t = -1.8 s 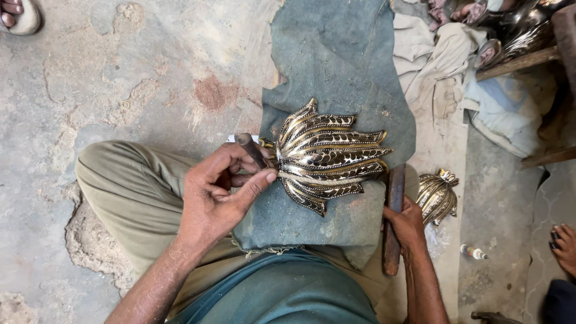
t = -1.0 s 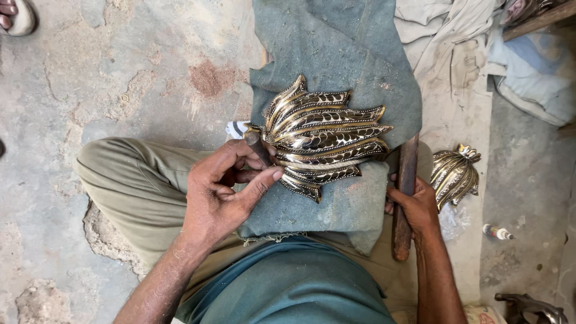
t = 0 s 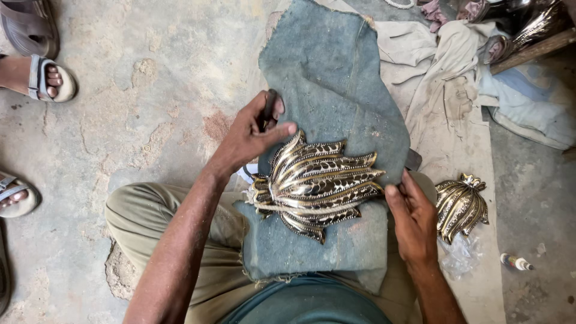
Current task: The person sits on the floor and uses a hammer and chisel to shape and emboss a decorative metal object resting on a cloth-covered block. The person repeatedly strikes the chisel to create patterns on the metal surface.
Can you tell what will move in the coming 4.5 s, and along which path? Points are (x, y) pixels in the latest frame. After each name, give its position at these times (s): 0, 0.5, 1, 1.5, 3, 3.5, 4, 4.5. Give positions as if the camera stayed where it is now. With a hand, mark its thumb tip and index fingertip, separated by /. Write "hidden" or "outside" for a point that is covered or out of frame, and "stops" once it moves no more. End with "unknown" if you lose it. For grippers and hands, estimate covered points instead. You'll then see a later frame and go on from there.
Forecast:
brass lotus-shaped ornament: (315, 185) (315, 185) (310, 180) (315, 177) (308, 191) (306, 195) (283, 193) (283, 193)
dark metal chisel: (267, 109) (257, 108) (222, 175) (234, 199) (255, 206) (256, 207) (264, 196) (311, 199)
blue-grey cloth: (326, 140) (322, 145) (323, 131) (323, 131) (323, 131) (308, 138) (281, 151) (281, 151)
pale rope strap: (306, 210) (306, 210) (305, 192) (312, 192) (307, 191) (305, 193) (299, 194) hidden
left hand: (294, 127)/(280, 115) (288, 130)/(277, 103) (257, 195)/(253, 166) (261, 208)/(257, 177) (287, 221)/(271, 179) (286, 223)/(270, 178) (253, 207)/(261, 190) (305, 214)/(318, 189)
right hand: (391, 189)/(402, 167) (407, 189)/(403, 165) (384, 193)/(386, 182) (376, 185)/(375, 175) (368, 124)/(385, 103) (306, 119)/(315, 76) (375, 199)/(371, 186) (401, 224)/(404, 220)

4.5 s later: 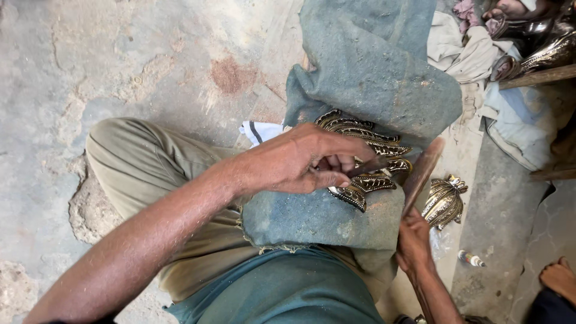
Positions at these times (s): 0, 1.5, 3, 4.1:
dark metal chisel: (362, 168) (372, 180) (372, 180) (366, 179)
wooden mallet stick: (419, 180) (519, 210) (469, 207) (474, 203)
left hand: (350, 182)/(373, 159) (352, 194)/(387, 171) (349, 192)/(388, 170) (345, 190)/(384, 170)
right hand: (396, 211)/(397, 209) (487, 243)/(503, 224) (491, 235)/(506, 214) (481, 231)/(494, 216)

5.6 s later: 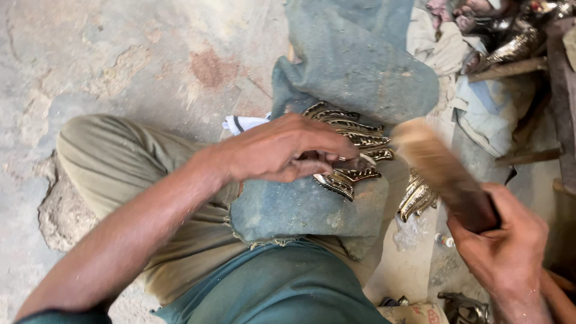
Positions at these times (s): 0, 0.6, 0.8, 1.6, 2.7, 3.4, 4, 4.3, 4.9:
dark metal chisel: (342, 165) (373, 164) (375, 170) (372, 186) (368, 181) stops
wooden mallet stick: (447, 178) (481, 232) (455, 202) (433, 225) (418, 222) (464, 211) (470, 211) (418, 219) (423, 218)
left hand: (340, 177)/(366, 157) (350, 181)/(371, 160) (351, 183)/(375, 165) (347, 194)/(384, 179) (342, 186)/(386, 173) (340, 183)/(387, 170) (342, 187)/(383, 171) (344, 187)/(384, 169) (347, 186)/(390, 168)
right hand: (461, 220)/(474, 202) (448, 228)/(475, 215) (414, 243)/(427, 223) (407, 259)/(422, 243) (413, 255)/(429, 238) (415, 250)/(431, 231) (420, 249)/(436, 230) (416, 250)/(435, 233) (419, 248)/(440, 232)

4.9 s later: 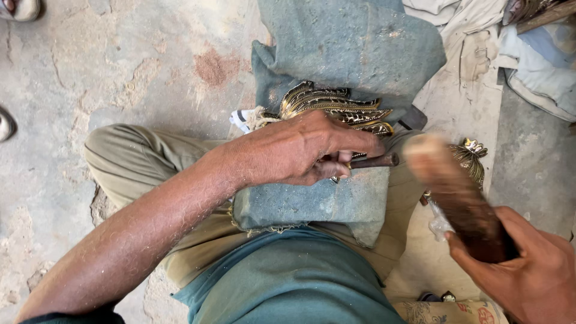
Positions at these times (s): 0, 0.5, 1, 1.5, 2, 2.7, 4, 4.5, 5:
wooden mallet stick: (459, 200) (526, 199) (451, 201) (452, 196) (515, 198) (489, 216) (496, 209) (479, 206) (460, 199)
left hand: (346, 173)/(391, 147) (344, 173)/(391, 148) (342, 170)/(390, 145) (341, 172)/(390, 145) (334, 171)/(385, 152) (340, 172)/(384, 154) (336, 173)/(378, 151) stops
right hand: (456, 237)/(483, 216) (455, 243)/(479, 223) (450, 243)/(469, 222) (461, 237)/(478, 229) (458, 244)/(479, 220) (451, 241)/(478, 222) (445, 239)/(469, 222) (441, 238)/(464, 214) (444, 235)/(468, 214)

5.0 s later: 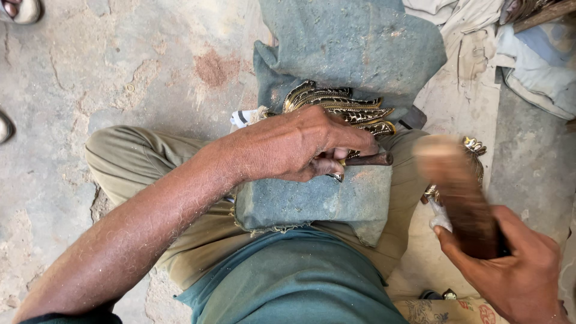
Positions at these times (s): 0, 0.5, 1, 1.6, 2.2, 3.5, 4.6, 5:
wooden mallet stick: (459, 198) (500, 196) (449, 200) (469, 201) (490, 200) (453, 198) (452, 190) (450, 191)
right hand: (444, 233)/(467, 212) (450, 240)/(473, 213) (454, 240)/(475, 216) (445, 229)/(472, 214) (449, 234)/(474, 216) (449, 236)/(470, 213) (456, 234)/(479, 210) (457, 238)/(478, 212)

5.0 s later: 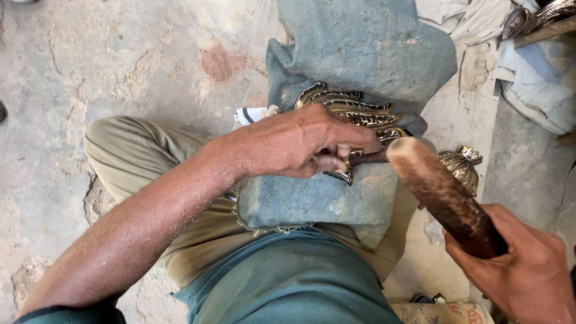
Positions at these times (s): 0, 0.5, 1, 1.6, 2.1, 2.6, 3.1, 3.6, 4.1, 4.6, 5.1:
wooden mallet stick: (445, 198) (480, 192) (449, 193) (458, 194) (517, 178) (466, 192) (523, 186) (463, 192) (536, 182) (457, 191) (523, 183)
left hand: (343, 171)/(386, 145) (341, 169)/(382, 141) (339, 168)/(383, 140) (339, 168)/(378, 144) (340, 171)/(374, 146) (340, 168)/(377, 143) (338, 166)/(378, 142) (336, 167)/(376, 143) (337, 167)/(376, 143) (333, 165)/(374, 142) (334, 165)/(375, 136)
right hand: (451, 243)/(472, 219) (448, 236)/(472, 217) (449, 237)/(472, 212) (457, 233)/(481, 207) (457, 233)/(480, 207) (461, 232)/(482, 209) (467, 231)/(478, 213) (459, 231)/(485, 207) (460, 232)/(483, 212) (459, 236)/(479, 210) (460, 234)/(484, 211)

